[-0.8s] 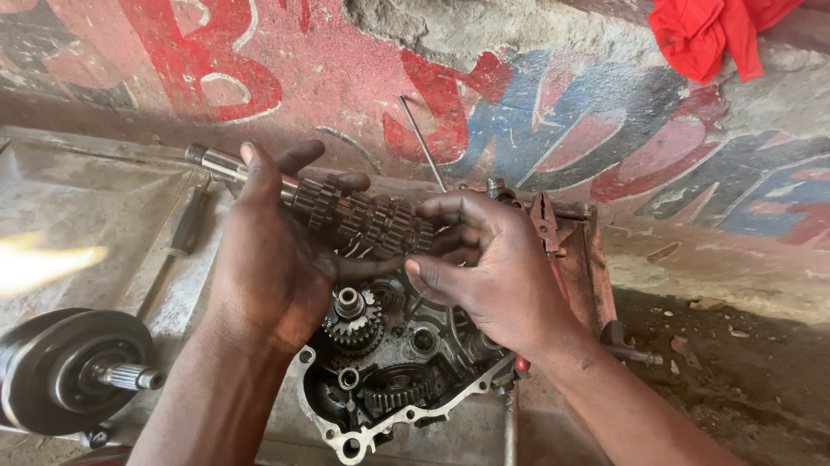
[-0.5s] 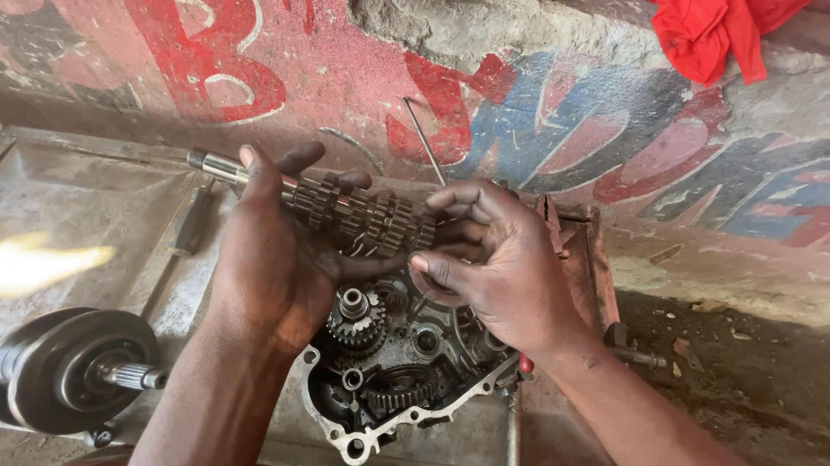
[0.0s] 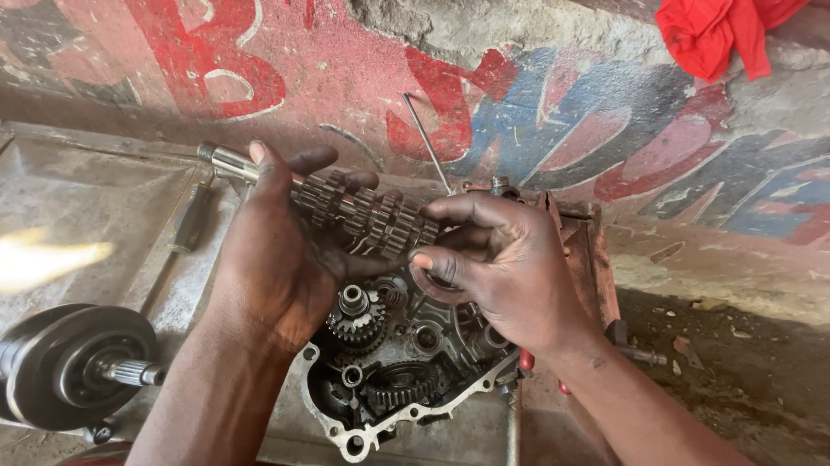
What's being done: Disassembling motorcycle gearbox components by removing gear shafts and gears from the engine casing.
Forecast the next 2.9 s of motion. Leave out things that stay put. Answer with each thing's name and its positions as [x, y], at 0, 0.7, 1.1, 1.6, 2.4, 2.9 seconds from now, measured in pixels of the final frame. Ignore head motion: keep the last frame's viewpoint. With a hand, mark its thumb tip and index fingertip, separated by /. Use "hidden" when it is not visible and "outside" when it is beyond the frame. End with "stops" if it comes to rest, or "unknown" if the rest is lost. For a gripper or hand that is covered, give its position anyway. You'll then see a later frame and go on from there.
steel transmission shaft with gear cluster: [337, 207] [341, 206] [345, 199] [326, 197] [297, 190] [298, 190]
left hand: [254, 147]/[327, 155] [261, 145]/[331, 165] [341, 154]/[366, 157] [346, 161]/[353, 149] [310, 149]/[320, 143] [313, 149]/[326, 145]
right hand: [414, 265]/[424, 214] [410, 269]/[426, 221] [414, 263]/[444, 228] [403, 278]/[409, 248] [412, 357]/[406, 319] [420, 346]/[392, 296]

